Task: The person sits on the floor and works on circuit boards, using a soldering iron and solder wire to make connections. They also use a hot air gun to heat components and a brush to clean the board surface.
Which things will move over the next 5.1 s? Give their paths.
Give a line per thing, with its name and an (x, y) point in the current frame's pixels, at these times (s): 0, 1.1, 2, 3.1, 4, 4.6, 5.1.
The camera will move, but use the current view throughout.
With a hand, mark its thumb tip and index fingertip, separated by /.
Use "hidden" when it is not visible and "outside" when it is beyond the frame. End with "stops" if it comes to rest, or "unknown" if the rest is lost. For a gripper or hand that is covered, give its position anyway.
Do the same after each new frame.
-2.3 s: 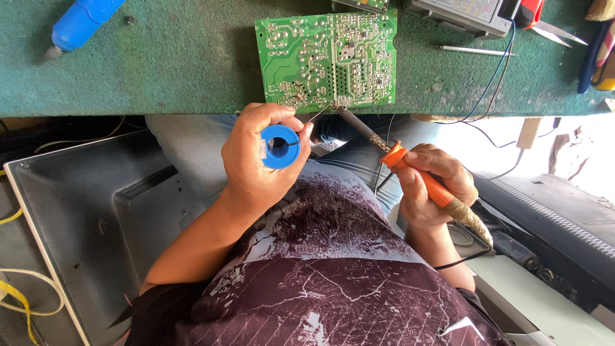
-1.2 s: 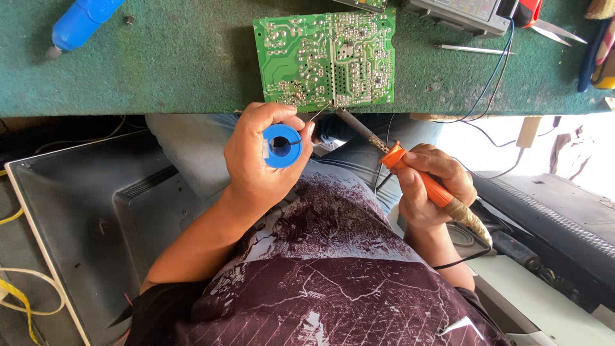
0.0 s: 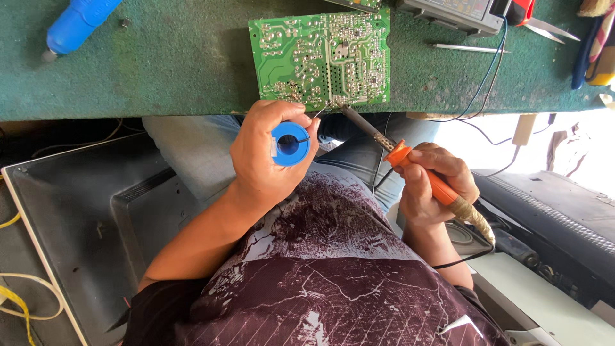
orange-handled soldering iron: (411, 166) (412, 167) (409, 166) (412, 163) (393, 202) (385, 204) (374, 213)
blue solder wire spool: (289, 144) (295, 144) (299, 141) (184, 61) stops
left hand: (317, 118)/(301, 109) (321, 120)/(307, 108) (323, 118)/(312, 106) (303, 182)/(313, 154) (282, 188)/(300, 175) (261, 164)/(278, 138) (264, 173)/(293, 164)
right hand: (414, 166)/(418, 159) (413, 167)/(416, 159) (411, 167)/(415, 159) (432, 156)/(425, 170) (396, 212)/(404, 200) (375, 211)/(388, 210) (378, 229)/(372, 228)

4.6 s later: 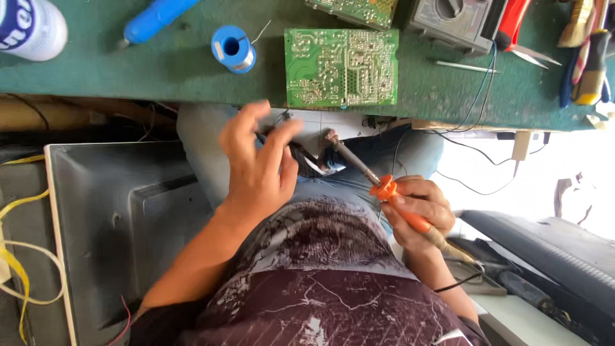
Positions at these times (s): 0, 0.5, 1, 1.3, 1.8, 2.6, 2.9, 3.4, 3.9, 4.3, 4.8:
orange-handled soldering iron: (392, 196) (382, 203) (392, 197) (410, 198) (434, 187) (384, 186) (445, 166) (425, 153) (409, 154) stops
blue and yellow desoldering pump: (161, 14) (161, 14) outside outside (184, 113) (340, 194) (342, 186) (217, 82) (270, 52) (288, 52) (293, 51)
left hand: (281, 148)/(300, 121) (285, 151)/(312, 141) (205, 23)/(198, 15) outside (236, 162)/(226, 118) (358, 234)/(354, 192) (347, 235)/(350, 173) (223, 96)/(245, 42) (296, 95)/(298, 6) (317, 94)/(321, 10) (326, 91)/(324, 8)
right hand: (382, 204)/(394, 201) (385, 218)/(379, 217) (387, 201)/(389, 194) (412, 202)/(418, 196) (445, 196)/(445, 186) (398, 214)/(391, 187) (458, 189)/(458, 173) (423, 154)/(432, 151) (407, 155)/(414, 152) stops

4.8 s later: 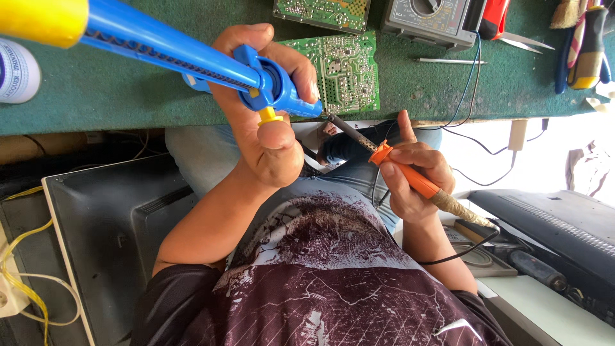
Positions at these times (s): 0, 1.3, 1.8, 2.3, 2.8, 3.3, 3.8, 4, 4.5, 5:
orange-handled soldering iron: (392, 161) (392, 161) (442, 170) (409, 183) (449, 119) (422, 100) (399, 149) stops
blue and yellow desoldering pump: (252, 79) (269, 77) (198, 86) (355, 206) (261, 137) (257, 99) (183, 75) (233, 47) (252, 41) (264, 43)
green circuit board with brown component side: (327, 74) (327, 74) (327, 74) (327, 74) (327, 74) (315, 61) stops
left hand: (274, 135)/(270, 40) (292, 132)/(282, 44) (251, 110)/(217, 63) (360, 260)/(347, 188) (287, 146)/(260, 123) (278, 109)/(244, 88) (206, 140)/(196, 21) (256, 91)/(248, 7) (260, 98)/outside (280, 98)/(282, 4)
right hand: (391, 164)/(397, 158) (390, 162)/(396, 159) (459, 180)/(438, 175) (435, 205)/(424, 183) (476, 140)/(464, 122) (443, 117)/(432, 99) (403, 150)/(407, 148) (401, 147)/(404, 146) stops

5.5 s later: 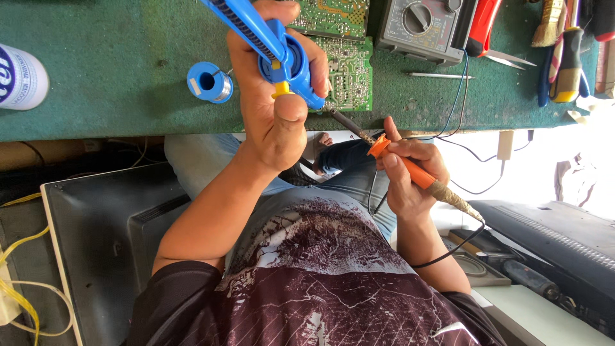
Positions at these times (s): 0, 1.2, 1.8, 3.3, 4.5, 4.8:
orange-handled soldering iron: (391, 155) (392, 154) (477, 191) outside hidden hidden
blue and yellow desoldering pump: (279, 56) (288, 58) (247, 102) (139, 27) (139, 38) (139, 38)
green circuit board with brown component side: (333, 74) (333, 74) (333, 74) (333, 74) (345, 108) (340, 112)
left hand: (293, 106)/(292, 25) (306, 106)/(308, 24) (278, 165)/(263, 100) (114, 50)/(97, 35) (330, 127)/(331, 110) (323, 118)/(329, 113)
right hand: (395, 155)/(395, 153) (396, 152)/(395, 151) (491, 199)/(475, 190) outside (448, 95)/(446, 81) (450, 83)/(445, 69)

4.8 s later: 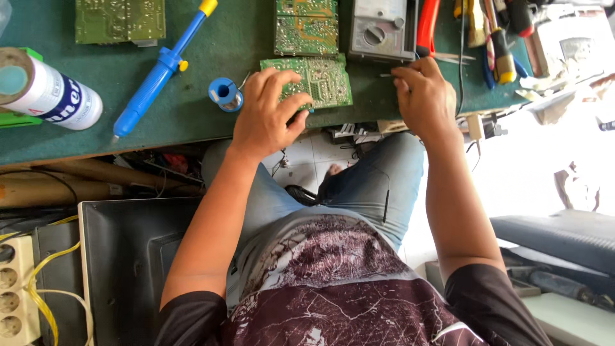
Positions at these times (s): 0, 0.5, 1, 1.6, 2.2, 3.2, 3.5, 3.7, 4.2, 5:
thin metal tweezers: (402, 76) (391, 89) (380, 105) (373, 131) (356, 127) (355, 124) stops
left hand: (303, 108)/(305, 101) (303, 105)/(306, 103) (304, 98)/(302, 101) (305, 94)/(303, 100) stops
right hand: (401, 80)/(396, 71) (411, 69)/(404, 70) (375, 105)/(365, 102) (386, 112)/(351, 124) (335, 110)/(334, 108) stops

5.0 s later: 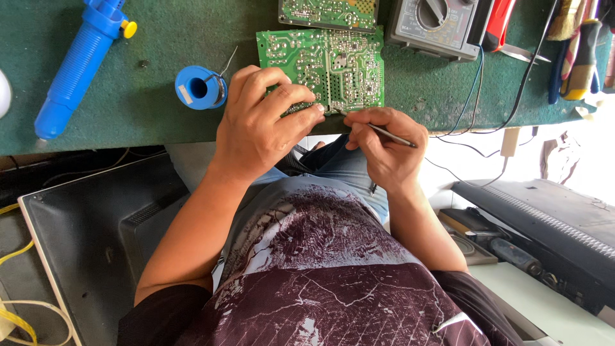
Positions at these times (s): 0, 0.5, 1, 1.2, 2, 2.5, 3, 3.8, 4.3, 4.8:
thin metal tweezers: (378, 129) (376, 124) (373, 125) (369, 125) (380, 126) (376, 125) (374, 122) (378, 127) (401, 122) (402, 117)
left hand: (324, 105)/(315, 111) (323, 104)/(316, 111) (322, 106)/(316, 111) (322, 104)/(315, 110) (324, 105)/(316, 110) (323, 105)/(316, 109) (322, 106)/(318, 108) (324, 107)/(321, 103) (340, 140)/(326, 99) (324, 97)/(319, 98)
right hand: (359, 123)/(350, 121) (358, 117)/(352, 115) (355, 119)/(350, 114) (351, 120)/(344, 115) (362, 119)/(353, 116) (360, 119)/(351, 114) (358, 117)/(349, 113) (364, 120)/(352, 116) (385, 113)/(381, 110) (382, 100)/(385, 86)

